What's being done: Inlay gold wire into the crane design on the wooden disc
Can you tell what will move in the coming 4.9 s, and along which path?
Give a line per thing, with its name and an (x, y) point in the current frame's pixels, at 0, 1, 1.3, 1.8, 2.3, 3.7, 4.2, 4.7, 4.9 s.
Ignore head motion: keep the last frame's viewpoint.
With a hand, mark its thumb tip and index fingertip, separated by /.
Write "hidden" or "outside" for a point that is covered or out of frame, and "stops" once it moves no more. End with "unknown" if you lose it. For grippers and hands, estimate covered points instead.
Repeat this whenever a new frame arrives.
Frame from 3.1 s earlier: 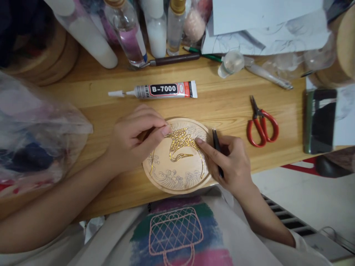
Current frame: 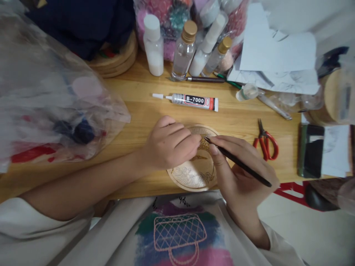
black tweezers: (239, 161) (250, 158) (247, 154) (241, 158) (240, 158) (239, 158) (244, 158) (240, 157) (240, 157)
left hand: (199, 138)/(196, 142) (196, 137)/(197, 138) (196, 138)/(199, 141) (194, 138)/(205, 133) (195, 144)/(214, 132) (202, 161)/(208, 146) (204, 161)/(210, 143) (203, 164)/(210, 146) (204, 165)/(209, 146)
right hand: (210, 150)/(208, 142) (222, 148)/(224, 141) (224, 147)/(224, 144) (223, 150)/(221, 144) stops

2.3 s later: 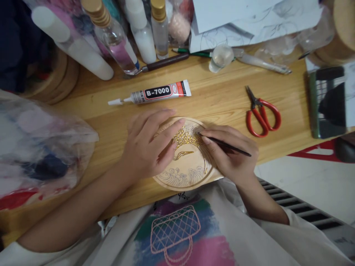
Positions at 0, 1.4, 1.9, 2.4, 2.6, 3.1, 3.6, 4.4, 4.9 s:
left hand: (173, 142)/(186, 124) (186, 158)/(191, 138) (186, 158)/(190, 135) (187, 162)/(192, 139) (188, 162)/(192, 139) (188, 160)/(191, 138) (188, 160)/(192, 138) (187, 159)/(190, 135) (187, 158)/(192, 138)

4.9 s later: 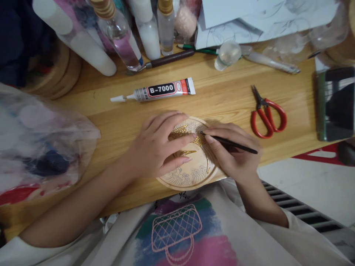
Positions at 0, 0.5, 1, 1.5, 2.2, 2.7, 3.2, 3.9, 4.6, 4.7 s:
black tweezers: (230, 143) (229, 143) (233, 142) (229, 142) (242, 135) (243, 135) (243, 134) (248, 138) (234, 137) (234, 137)
left hand: (190, 157)/(195, 137) (190, 158)/(194, 137) (189, 156)/(193, 134) (188, 156)/(193, 138) (190, 157)/(196, 133) (188, 157)/(195, 133) (187, 155)/(191, 136) (167, 132)/(164, 132) (169, 126)/(162, 131) (169, 127)/(161, 132)
right hand: (207, 138)/(203, 134) (207, 139)/(203, 134) (209, 137)/(206, 132) (207, 138)/(204, 135) (217, 130)/(216, 125) (218, 130)/(219, 125) (219, 129)/(219, 124) (232, 132)/(231, 124) (237, 132)/(225, 121) (238, 132)/(226, 121)

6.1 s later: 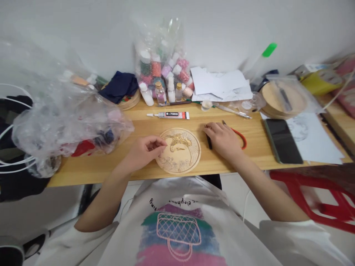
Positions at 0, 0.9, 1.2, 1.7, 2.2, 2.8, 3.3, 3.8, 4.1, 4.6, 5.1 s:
thin gold wire piece: hidden (187, 164) (187, 158) (192, 147) (192, 160) (199, 174) (201, 172) (201, 161) (202, 158) (204, 159) (206, 162)
left hand: (166, 147)/(165, 148) (179, 169)/(185, 169) (181, 160)/(182, 166) (183, 148)/(184, 153) (193, 164)/(192, 171) (190, 174)/(192, 188) (190, 176)/(198, 175) (192, 163)/(199, 165) (192, 159)/(199, 163) (194, 154)/(196, 162) (197, 158)/(198, 163)
right hand: (209, 132)/(202, 133) (190, 166)/(186, 167) (191, 160)/(187, 161) (199, 150)/(196, 148) (193, 160)/(194, 163) (203, 169)/(204, 172) (208, 176)/(206, 170) (206, 163)/(207, 162) (208, 155)/(207, 160) (207, 159)/(206, 159) (209, 161)/(208, 162)

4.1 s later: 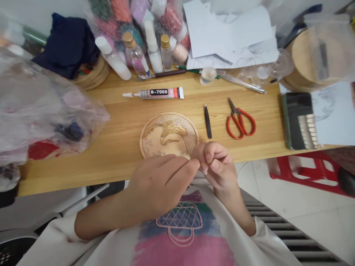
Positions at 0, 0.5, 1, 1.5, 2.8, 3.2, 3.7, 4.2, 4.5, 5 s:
black tweezers: (207, 121) (207, 121) (207, 121) (207, 121) (207, 121) (207, 121) (207, 121) (207, 121) (207, 116) (232, 123)
wooden disc with crane design: (169, 140) (169, 140) (169, 140) (169, 140) (169, 140) (170, 143) (172, 148) stops
thin gold wire piece: (202, 164) (204, 167) (207, 170) (208, 175) (199, 166) hidden hidden hidden hidden hidden
left hand: (187, 167)/(197, 170) (190, 163)/(193, 168) (194, 166)/(196, 169) (197, 169)/(200, 176) (192, 169)/(194, 166) (166, 142)/(169, 142) (162, 119)/(160, 126) (164, 123)/(167, 125) (164, 121)/(166, 124) (162, 119)/(165, 123)
right hand: (211, 163)/(208, 166) (209, 167)/(207, 166) (212, 171)/(210, 169) (213, 173)/(213, 173) (202, 164)/(205, 166) (198, 142)/(198, 139) (196, 133)/(192, 126) (203, 119)/(205, 113) (205, 118)/(200, 105) (208, 111)/(205, 100)

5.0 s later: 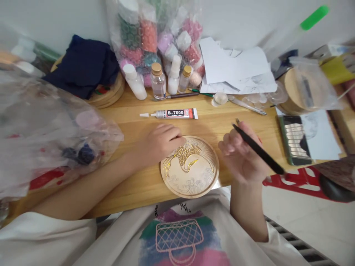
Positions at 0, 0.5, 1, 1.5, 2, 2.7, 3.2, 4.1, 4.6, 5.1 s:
black tweezers: (258, 149) (220, 152) (219, 152) (219, 142) (220, 141) (233, 133) (248, 147) (236, 152) (232, 151) (232, 151)
wooden disc with crane design: (190, 166) (192, 166) (195, 162) (200, 157) (200, 156) (207, 154) stops
right hand: (238, 140)/(233, 128) (210, 145)/(209, 143) (212, 143)/(207, 142) (207, 134)/(205, 136) (207, 136)/(206, 133) (216, 127)/(215, 125) (245, 134)/(227, 129) (217, 146)/(217, 135) stops

